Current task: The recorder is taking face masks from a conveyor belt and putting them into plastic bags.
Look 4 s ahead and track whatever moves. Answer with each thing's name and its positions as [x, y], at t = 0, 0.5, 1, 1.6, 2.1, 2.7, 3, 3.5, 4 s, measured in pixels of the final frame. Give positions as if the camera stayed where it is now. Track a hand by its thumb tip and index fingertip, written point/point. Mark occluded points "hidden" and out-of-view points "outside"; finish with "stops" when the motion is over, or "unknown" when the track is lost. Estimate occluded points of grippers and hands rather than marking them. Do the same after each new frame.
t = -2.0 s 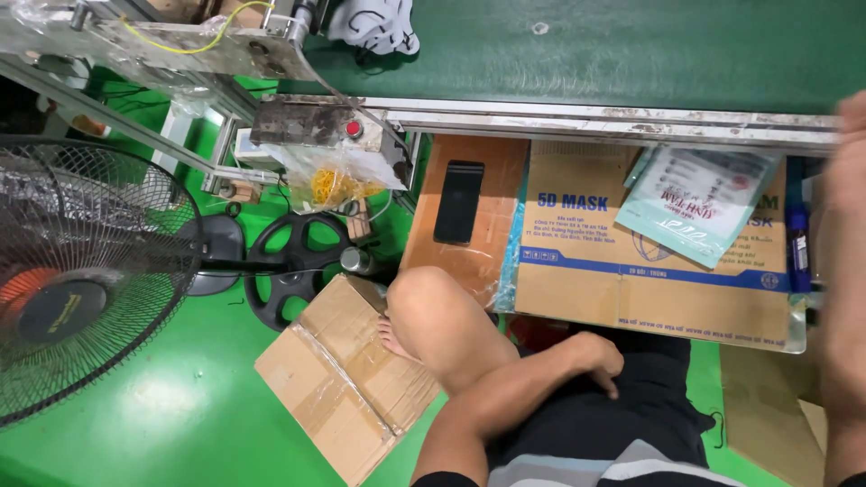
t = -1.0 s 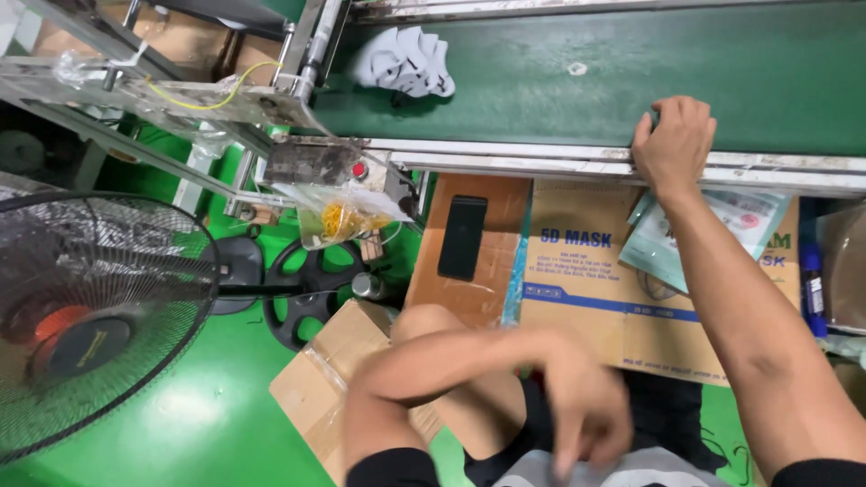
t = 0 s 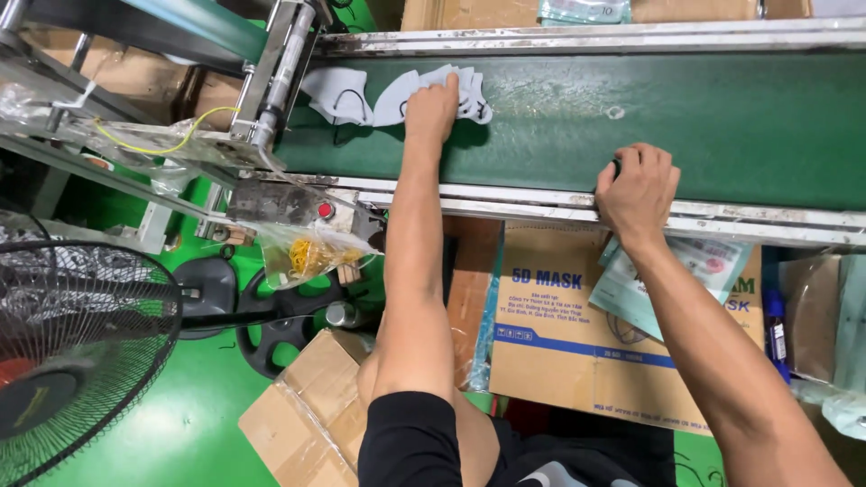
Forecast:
stack of grey face masks: [436, 97] [538, 258] [547, 328] [615, 322] [597, 344] [557, 335] [551, 311] [545, 311] [553, 322]
left hand: [448, 104]/[449, 77] [531, 263]/[558, 245] [538, 342]/[503, 273] [518, 319]/[517, 288] [565, 346]/[565, 329] [553, 345]/[536, 286] [546, 324]/[531, 280] [536, 308]/[523, 291] [540, 312]/[535, 306]
right hand: [611, 166]/[617, 157] [578, 251]/[569, 219] [570, 329]/[572, 299] [611, 330]/[620, 311] [621, 334]/[608, 317] [555, 352]/[585, 285] [548, 333]/[580, 279] [616, 325]/[621, 302] [640, 348]/[635, 328]

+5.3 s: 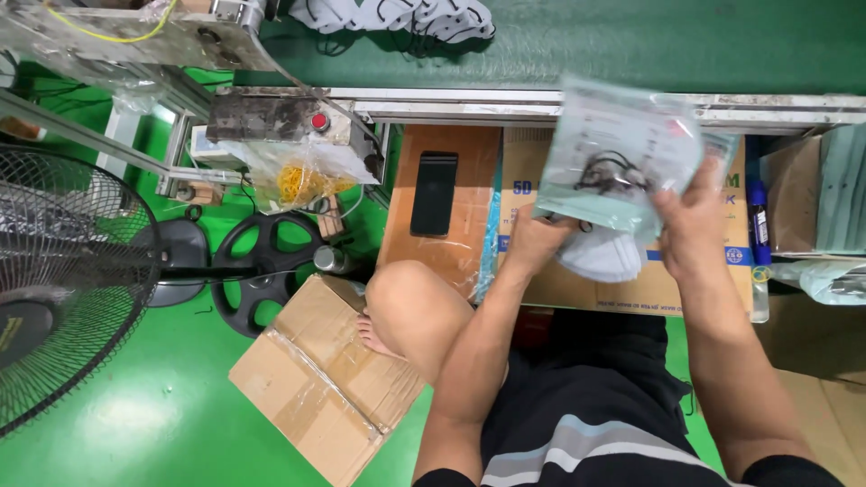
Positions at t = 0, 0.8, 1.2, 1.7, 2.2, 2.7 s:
stack of grey face masks: [605, 223] [642, 165] [636, 235] [644, 259] [626, 261] [621, 260]
printed teal plastic bag: [620, 156] [626, 163] [632, 222] [636, 239] [626, 250] [620, 251]
left hand: [576, 217]/[575, 203] [533, 192]/[565, 181] [603, 226]/[607, 214] [616, 239]/[601, 197] [607, 240]/[606, 230] [605, 239]/[605, 231]
right hand: [631, 203]/[671, 156] [579, 226]/[579, 206] [629, 243]/[652, 210] [642, 230]/[642, 220] [626, 233]/[627, 223] [621, 233]/[623, 224]

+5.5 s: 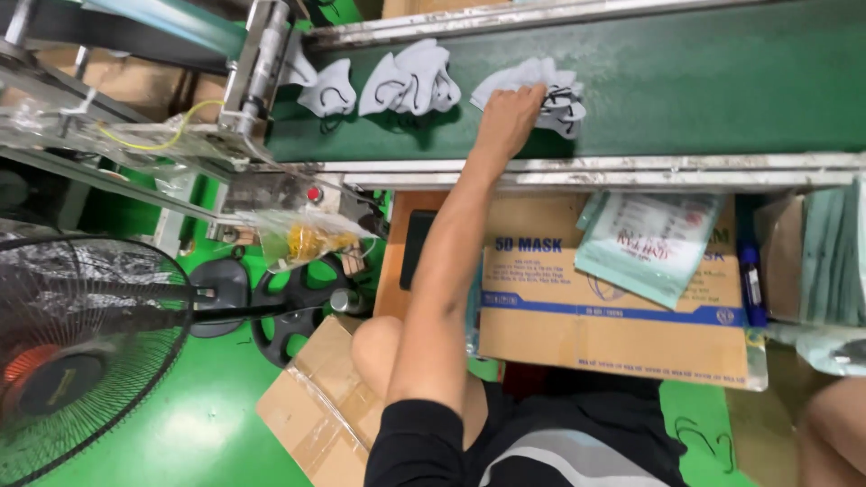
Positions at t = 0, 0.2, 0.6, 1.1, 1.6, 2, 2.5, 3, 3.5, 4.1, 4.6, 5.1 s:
stack of grey face masks: [534, 95] [572, 131] [498, 214] [518, 246] [529, 255] [515, 263] [512, 235] [553, 266] [587, 295] [568, 286] [609, 257] [601, 311]
printed teal plastic bag: [647, 243] [647, 243] [647, 243] [647, 243] [647, 243] [647, 243] [639, 238] [649, 234] [609, 233] [584, 223] [651, 220] [602, 297]
left hand: [530, 107]/[539, 94] [545, 153]/[550, 114] [477, 224]/[471, 208] [515, 259]/[505, 237] [518, 276]/[481, 213] [508, 277]/[493, 232] [495, 244]/[494, 240] [538, 268]/[537, 262] [568, 294]/[574, 291] [535, 289]/[536, 274] [557, 295]/[562, 291] [538, 290]/[541, 281]

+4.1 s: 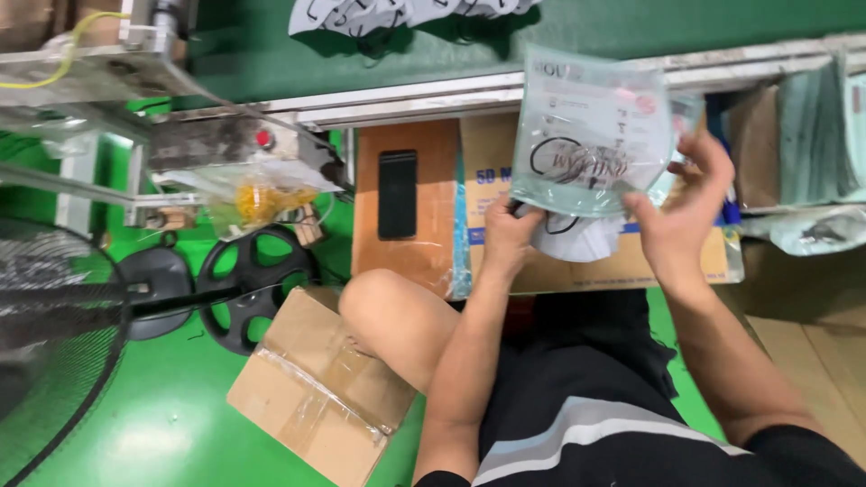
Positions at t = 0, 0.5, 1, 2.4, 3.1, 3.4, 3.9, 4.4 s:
stack of grey face masks: [579, 203] [609, 171] [612, 222] [596, 258] [589, 259] [589, 262] [760, 70] outside
stack of grey face masks: [467, 7] [467, 7] [467, 7] [467, 7] [467, 7] [467, 7] [467, 7] [482, 43]
printed teal plastic bag: [591, 135] [646, 131] [608, 212] [599, 250] [590, 248] [588, 251] [765, 61] outside
left hand: [549, 208]/[546, 195] [568, 214]/[570, 211] [555, 207]/[555, 199] [576, 231]/[577, 224] [564, 225]/[563, 217] [555, 219]/[557, 209] [548, 101]/[519, 69] [491, 55]/[495, 47]
right hand: [624, 190]/[670, 147] [607, 193]/[610, 176] [585, 305]/[582, 285] [602, 228]/[603, 216] [619, 217]/[610, 208] [601, 222]/[601, 215] [861, 89]/outside [624, 283]/[620, 271]

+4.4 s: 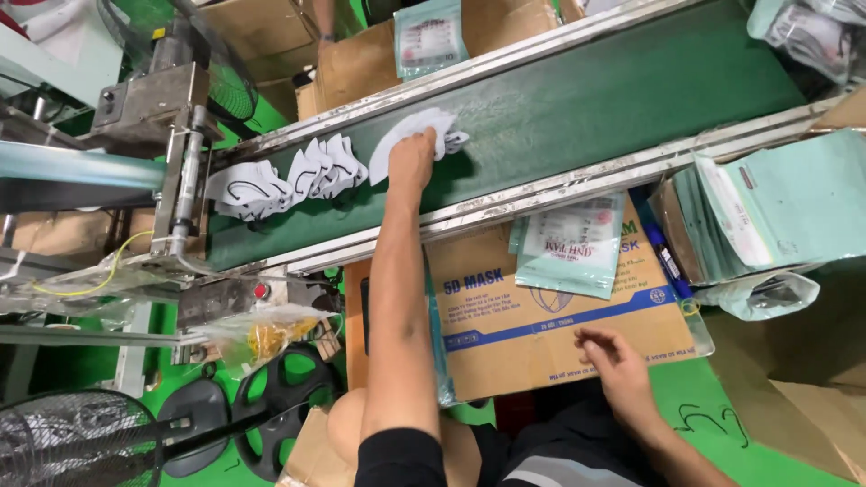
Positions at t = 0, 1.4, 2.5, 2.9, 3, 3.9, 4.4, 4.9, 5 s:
stack of grey face masks: [417, 139] [525, 273] [477, 269] [545, 280] [545, 285] [549, 272] [539, 298] [552, 353] [552, 353]
printed teal plastic bag: [571, 246] [571, 246] [573, 228] [532, 243] [533, 235] [569, 221] [527, 302] [533, 352] [533, 350]
left hand: [428, 147]/[429, 140] [517, 290]/[490, 257] [465, 281]/[428, 253] [532, 290]/[536, 279] [530, 293]/[536, 288] [534, 296]/[538, 293] [491, 285]/[491, 275] [521, 310]/[501, 278] [528, 311]/[514, 285]
right hand: [594, 336]/[589, 323] [528, 306]/[543, 227] [585, 264]/[578, 251] [553, 280]/[551, 261] [561, 253]/[566, 247] [560, 271]/[566, 242] [516, 391]/[512, 381] [558, 296]/[562, 291] [553, 298]/[557, 292]

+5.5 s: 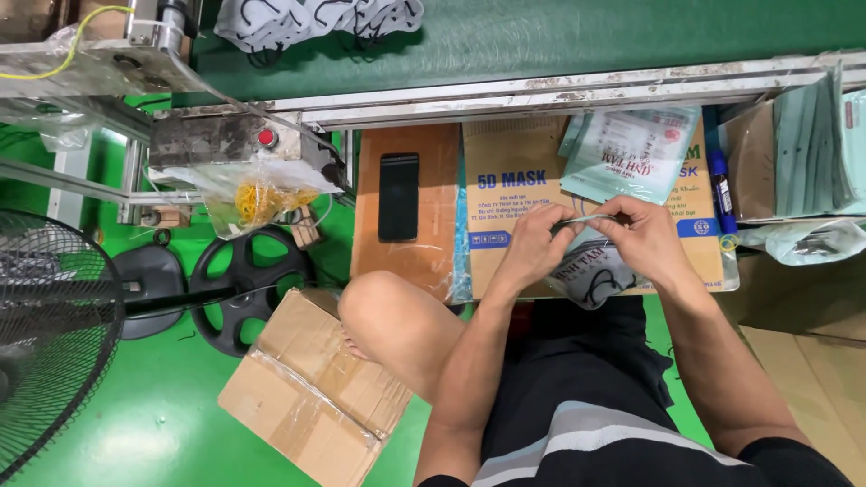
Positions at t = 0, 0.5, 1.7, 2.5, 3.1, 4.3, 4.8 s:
stack of grey face masks: [379, 16] [379, 16] outside [624, 202] [565, 214] [565, 205] [578, 213]
printed teal plastic bag: [593, 260] [607, 248] hidden hidden hidden hidden hidden
left hand: [579, 227]/[576, 219] [573, 225]/[569, 218] [538, 58]/outside [571, 225]/[602, 192] [561, 239]/[535, 177] [549, 202]/[536, 189] [560, 213]/[557, 195]
right hand: [593, 222]/[596, 219] [613, 210]/[613, 204] [569, 231]/[578, 212] [606, 207]/[639, 168] [553, 238]/[586, 157] [624, 218]/[616, 199] [601, 212]/[601, 197]

